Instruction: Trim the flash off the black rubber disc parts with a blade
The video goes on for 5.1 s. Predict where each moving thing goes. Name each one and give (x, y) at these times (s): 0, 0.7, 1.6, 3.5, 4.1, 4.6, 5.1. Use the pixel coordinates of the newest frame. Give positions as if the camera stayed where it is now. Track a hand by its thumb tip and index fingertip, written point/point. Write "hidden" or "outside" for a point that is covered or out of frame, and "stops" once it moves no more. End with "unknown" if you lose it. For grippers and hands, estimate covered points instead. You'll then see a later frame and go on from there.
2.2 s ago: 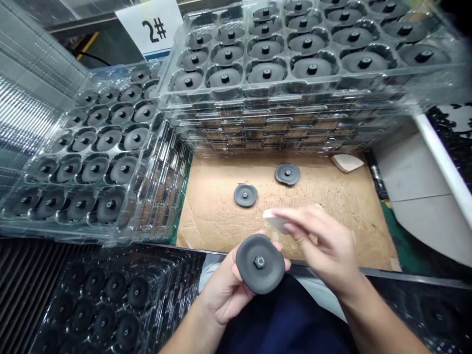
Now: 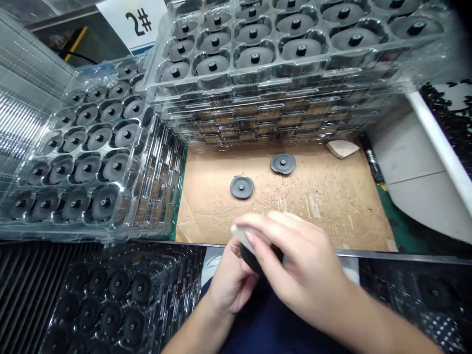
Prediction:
black rubber disc: (254, 258) hidden (249, 238) hidden (248, 241) (262, 252) (271, 278)
white wedge-shaped pad: (244, 238) hidden (261, 255) (255, 223) (235, 254) (289, 250) (283, 230)
right hand: (252, 242)/(234, 234) (254, 240)/(230, 246) (273, 253)/(255, 246) (269, 231)/(247, 228) (256, 274)/(232, 265) (299, 254)/(275, 244) (287, 262)/(250, 259)

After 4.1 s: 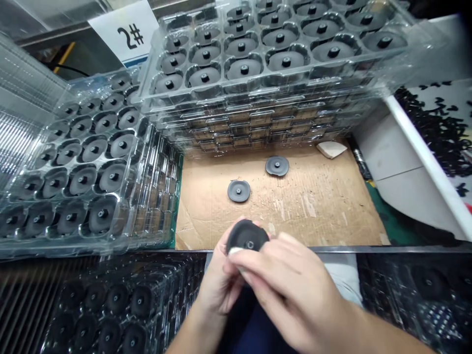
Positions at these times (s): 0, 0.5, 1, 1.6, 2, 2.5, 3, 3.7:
black rubber disc: (248, 242) (262, 252) (271, 276) (253, 249) (250, 246) (244, 246) (261, 250) (267, 279)
white wedge-shaped pad: (236, 255) (287, 247) (281, 230) (277, 216) stops
left hand: (247, 254)/(247, 222) (257, 267)/(260, 223) (266, 265)/(279, 231) (225, 239)/(266, 230) (223, 241)/(249, 223) (219, 239)/(250, 221) (272, 269)/(231, 221) (285, 312)/(251, 219)
right hand: (256, 272)/(233, 266) (297, 251)/(274, 243) (286, 258)/(250, 259) (291, 220)/(279, 217) (293, 276)/(266, 233) (289, 235)/(278, 211) (294, 237)/(289, 233) (282, 293)/(280, 283)

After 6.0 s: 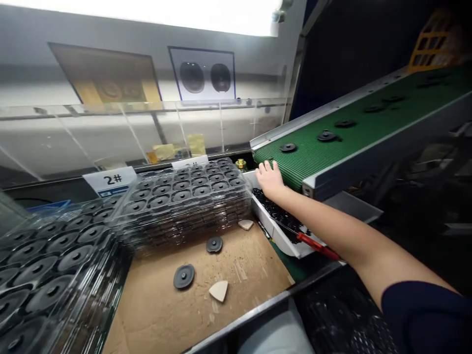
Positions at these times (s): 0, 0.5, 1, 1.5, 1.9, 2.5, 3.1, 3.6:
black rubber disc: (270, 163) (258, 217) (190, 334) (163, 318) (171, 305) (173, 300) (176, 325) (174, 330)
white wedge-shaped pad: (219, 290) (219, 290) (219, 290) (220, 283) (155, 316) (153, 309) (173, 298) hidden
right hand: (252, 179)/(253, 170) (254, 231)/(243, 212) outside/(178, 313) (218, 286)/(216, 279) (164, 313)/(152, 314) (168, 307)/(155, 304) (170, 297)/(160, 312) (172, 293)/(159, 301)

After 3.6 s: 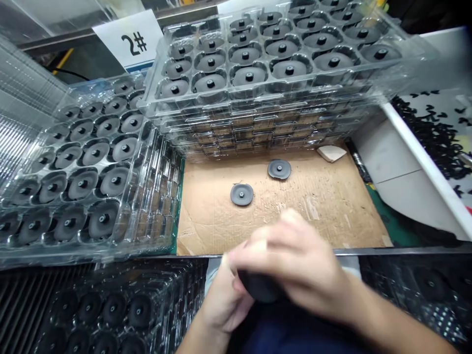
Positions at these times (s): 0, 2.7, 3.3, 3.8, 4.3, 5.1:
black rubber disc: (260, 284) hidden (259, 283) (255, 286) (251, 289) (235, 251)
white wedge-shaped pad: hidden hidden (242, 253) (255, 256) (214, 266) (244, 278)
right hand: (263, 252)/(239, 251) (264, 271)/(240, 274) (282, 250)/(257, 247) (260, 253)/(238, 265) (249, 264)/(225, 269) (239, 271)/(221, 270)

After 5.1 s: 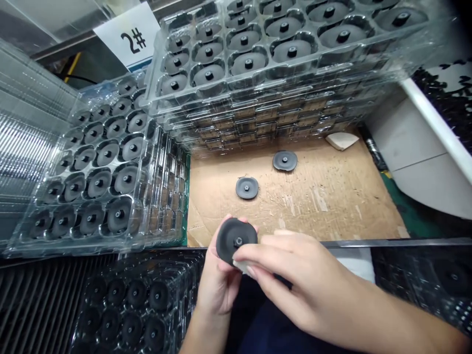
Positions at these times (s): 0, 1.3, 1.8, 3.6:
black rubber disc: (237, 242) (254, 247) (247, 246) (260, 262)
white wedge-shaped pad: (244, 266) (272, 221) (264, 250) (260, 210)
left hand: (239, 250)/(235, 216) (237, 260)/(255, 226) (248, 266)/(238, 217) (250, 273)/(265, 236)
right hand: (238, 260)/(222, 260) (285, 227)/(263, 214) (273, 257)/(254, 236) (273, 216)/(254, 208)

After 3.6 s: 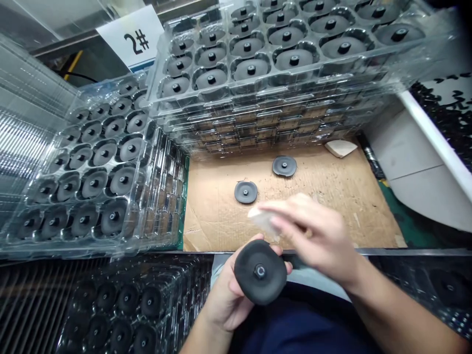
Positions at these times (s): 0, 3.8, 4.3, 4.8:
white wedge-shaped pad: (264, 220) (294, 203) stops
left hand: (250, 284)/(265, 244) (209, 276)/(219, 264) (235, 227)/(238, 220) (229, 224)/(235, 217)

